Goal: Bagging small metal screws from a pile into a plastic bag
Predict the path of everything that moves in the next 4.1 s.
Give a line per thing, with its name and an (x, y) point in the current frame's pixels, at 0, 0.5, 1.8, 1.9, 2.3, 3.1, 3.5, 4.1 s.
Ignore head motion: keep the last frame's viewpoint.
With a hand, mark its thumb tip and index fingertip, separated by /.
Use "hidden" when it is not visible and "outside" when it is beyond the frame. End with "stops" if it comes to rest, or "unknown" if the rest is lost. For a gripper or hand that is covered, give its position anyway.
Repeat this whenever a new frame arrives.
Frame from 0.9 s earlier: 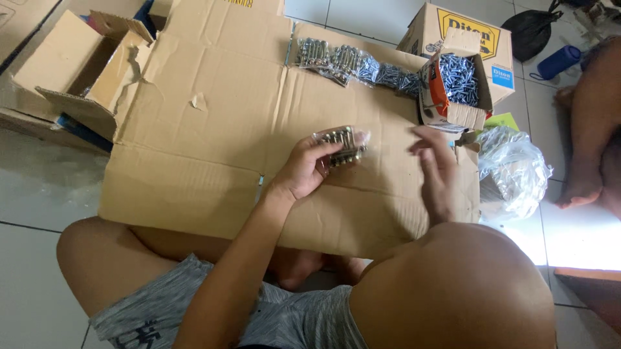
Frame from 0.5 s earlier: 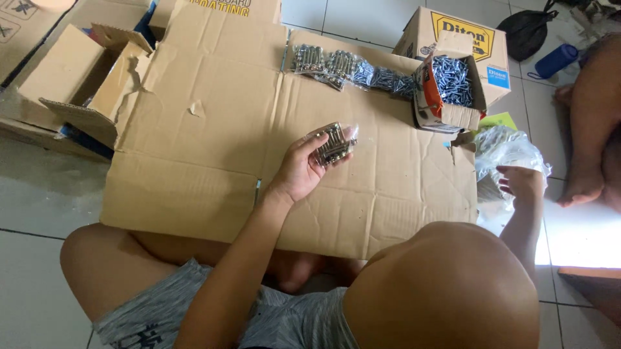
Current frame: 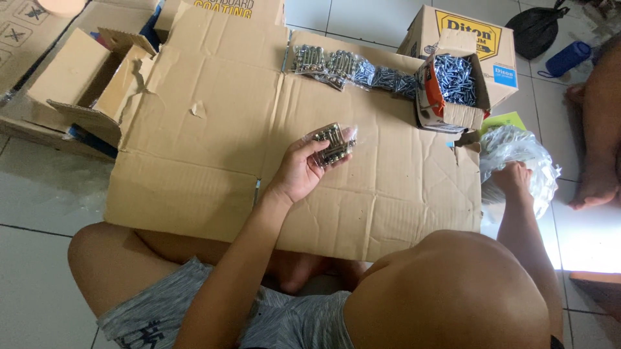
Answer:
small clear bag of metal screws: (332, 144) (334, 145) (335, 152) (335, 153) (332, 152) (338, 156) (339, 159) (341, 162)
long silver screw: hidden hidden (382, 188) (382, 188) (390, 179) (376, 148) (361, 157) hidden
left hand: (326, 143)/(340, 130) (328, 143)/(342, 130) (344, 158)/(345, 129) (344, 159)/(345, 129) (340, 154)/(342, 127) (335, 144)/(349, 132) (335, 145)/(350, 135) (337, 143)/(355, 136)
right hand: (499, 172)/(502, 173) (514, 175)/(509, 169) (374, 166)/(379, 154) (387, 152)/(388, 149) (398, 187)/(401, 177) (385, 154)/(390, 145) (369, 161)/(371, 151) (347, 166)/(349, 155)

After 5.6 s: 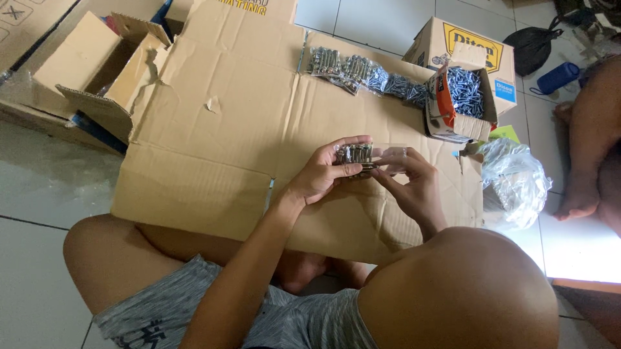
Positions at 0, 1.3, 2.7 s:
small clear bag of metal screws: (359, 159) (350, 150) (354, 151)
left hand: (365, 168)/(370, 139) (347, 143)/(357, 128) (356, 144)/(365, 129)
right hand: (371, 171)/(378, 160) (501, 194)/(511, 174) (490, 214)/(493, 216)

